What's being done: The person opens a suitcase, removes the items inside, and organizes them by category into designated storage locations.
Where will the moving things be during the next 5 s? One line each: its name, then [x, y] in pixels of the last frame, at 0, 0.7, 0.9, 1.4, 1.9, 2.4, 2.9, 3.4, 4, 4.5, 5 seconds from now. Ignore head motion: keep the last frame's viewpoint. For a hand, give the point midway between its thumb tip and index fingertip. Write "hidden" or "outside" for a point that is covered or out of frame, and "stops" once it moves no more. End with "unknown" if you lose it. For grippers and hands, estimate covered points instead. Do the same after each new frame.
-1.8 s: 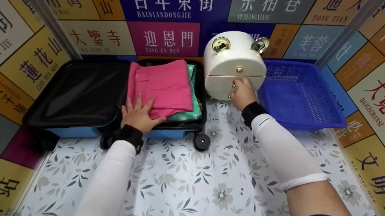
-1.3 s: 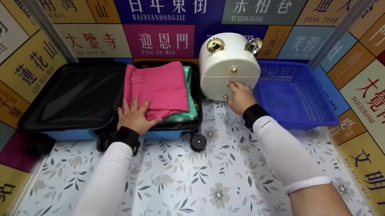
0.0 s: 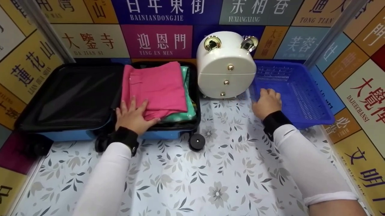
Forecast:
folded pink shorts: [155, 89] [155, 89] [155, 89] [155, 89] [154, 90] [157, 96] [160, 83] [170, 79] [190, 80] [274, 61] [293, 69]
right hand: [260, 93] [258, 95] [239, 92] [186, 94] [180, 97] [176, 98] [178, 82] [193, 77] [217, 81] [295, 57] [311, 63]

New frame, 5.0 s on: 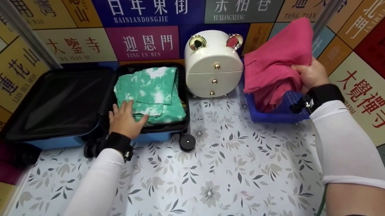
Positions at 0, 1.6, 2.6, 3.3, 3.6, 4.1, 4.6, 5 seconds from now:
folded pink shorts: [278, 65] [268, 93] [273, 96] stops
left hand: [143, 104] [141, 105] [138, 107] [142, 103] [140, 102] [137, 101] [131, 96] [126, 96]
right hand: [295, 59] [268, 94] [173, 95] [170, 99] [171, 98] [171, 94] [172, 90] [174, 89]

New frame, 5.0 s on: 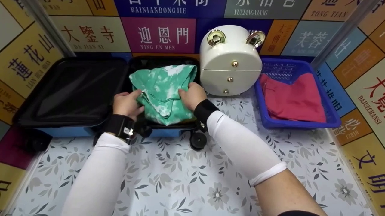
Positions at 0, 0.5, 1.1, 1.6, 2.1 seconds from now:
green tie-dye shorts: [164, 93] [163, 93] [164, 96] [164, 88] [175, 63]
left hand: [138, 89] [152, 91] [144, 96] [149, 93] [155, 75]
right hand: [187, 85] [185, 90] [181, 92] [185, 81] [200, 67]

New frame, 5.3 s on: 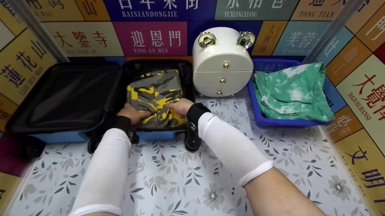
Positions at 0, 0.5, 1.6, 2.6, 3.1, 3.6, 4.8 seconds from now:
yellow and gray camouflage shorts: [156, 100] [156, 100] [160, 83] [180, 76] [282, 56] [309, 78] hidden
left hand: [142, 105] [146, 111] [146, 88] [154, 89] [146, 99] [149, 101] [149, 102]
right hand: [175, 104] [176, 111] [179, 82] [206, 71] [307, 54] [330, 67] unknown

